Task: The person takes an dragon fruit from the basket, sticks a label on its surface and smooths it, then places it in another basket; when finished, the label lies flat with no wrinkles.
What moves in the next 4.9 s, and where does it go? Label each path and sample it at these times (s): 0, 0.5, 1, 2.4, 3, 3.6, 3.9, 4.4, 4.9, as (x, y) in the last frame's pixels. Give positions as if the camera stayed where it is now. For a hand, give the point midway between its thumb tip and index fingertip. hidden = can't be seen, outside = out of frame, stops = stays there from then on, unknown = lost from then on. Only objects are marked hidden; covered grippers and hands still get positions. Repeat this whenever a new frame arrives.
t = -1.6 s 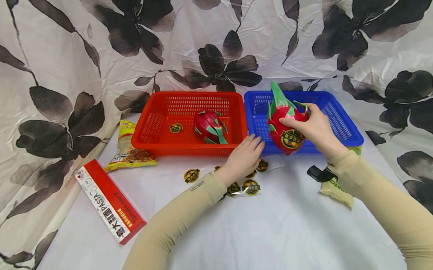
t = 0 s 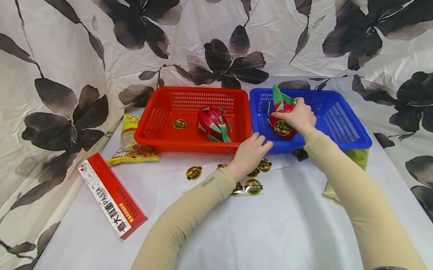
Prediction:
red dragon fruit with green leaves: (283, 119) (276, 123) (273, 124) (274, 125) (273, 125) (277, 126) stops
left hand: (260, 146) (260, 147) (260, 146) (260, 145) (258, 148) (238, 149) (228, 152) (211, 155) (197, 147)
right hand: (278, 107) (272, 115) (269, 119) (272, 113) (268, 121) (263, 137) (261, 144) (260, 157) (246, 168)

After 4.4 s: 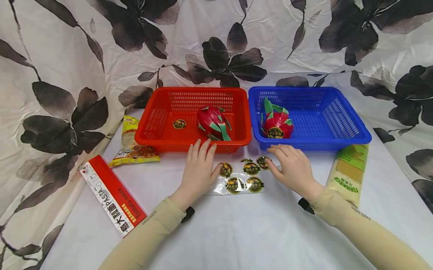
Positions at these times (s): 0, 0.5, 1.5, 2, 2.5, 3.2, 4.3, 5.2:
left hand: (211, 154) (197, 146) (193, 114) (198, 115) (203, 116) (208, 115) (215, 122) (211, 116)
right hand: (260, 155) (246, 166) (221, 153) (220, 147) (219, 146) (221, 144) stops

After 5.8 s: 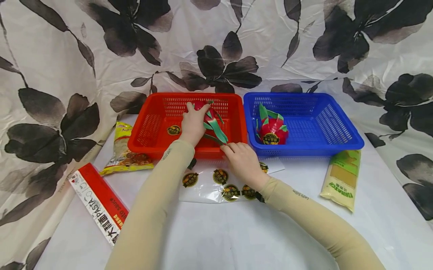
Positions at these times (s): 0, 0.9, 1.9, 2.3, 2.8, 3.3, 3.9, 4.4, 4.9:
red dragon fruit with green leaves: (208, 120) (201, 110) (227, 139) (237, 159) (240, 179) (242, 196) (248, 224) (249, 230) (247, 234)
left hand: (200, 116) (191, 111) (215, 141) (224, 161) (229, 178) (229, 192) (232, 217) (234, 221) (232, 224)
right hand: (216, 150) (228, 147) (247, 148) (250, 157) (250, 176) (250, 192) (247, 221) (246, 228) (243, 233)

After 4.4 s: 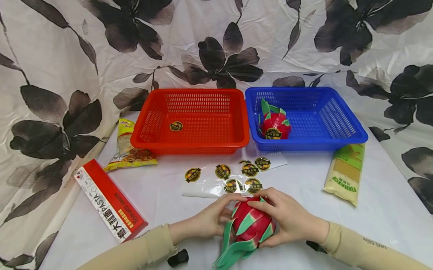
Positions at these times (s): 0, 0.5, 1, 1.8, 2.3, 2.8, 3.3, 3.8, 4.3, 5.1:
red dragon fruit with green leaves: (250, 224) (249, 229) (248, 232) stops
clear sheet of round stickers: (233, 177) (233, 177) (233, 177) (233, 177) (235, 177) (237, 179) (241, 179) (246, 182) (250, 183) (252, 182)
round black and gold label: (193, 175) (193, 175) (193, 175) (193, 175) (193, 174) (199, 177) (206, 176) (217, 176) (223, 172) (228, 169)
left hand: (235, 216) (234, 218) (228, 215) (199, 173) (184, 173) (188, 176) (197, 176) (209, 176) (217, 173) (221, 168)
right hand: (247, 222) (244, 227) (242, 233) (248, 222) (249, 186) (235, 178) (225, 177) (220, 174) (219, 171) (220, 169)

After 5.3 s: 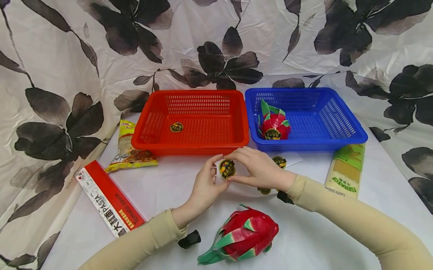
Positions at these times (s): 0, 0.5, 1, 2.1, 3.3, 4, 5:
round black and gold label: (227, 169) (226, 170) (229, 172) (243, 175) (256, 179) (262, 183) (269, 190)
left hand: (220, 168) (217, 168) (213, 170) (203, 175) (227, 204) (233, 215) (236, 225)
right hand: (221, 169) (224, 167) (227, 167) (241, 170) (256, 173) (261, 177) (269, 184)

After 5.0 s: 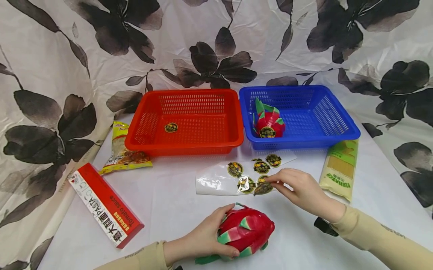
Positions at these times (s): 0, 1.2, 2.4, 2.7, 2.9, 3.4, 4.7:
red dragon fruit with green leaves: (243, 232) (223, 183) (225, 187) (228, 190) (232, 198) (234, 200) (243, 169)
round black and gold label: (263, 188) (252, 187) (247, 188) (249, 198) (253, 210) (256, 214) (255, 191)
left hand: (232, 224) (214, 172) (218, 175) (222, 179) (225, 186) (225, 189) (220, 169)
right hand: (263, 183) (251, 180) (240, 176) (238, 171) (230, 178) (226, 189) (243, 159)

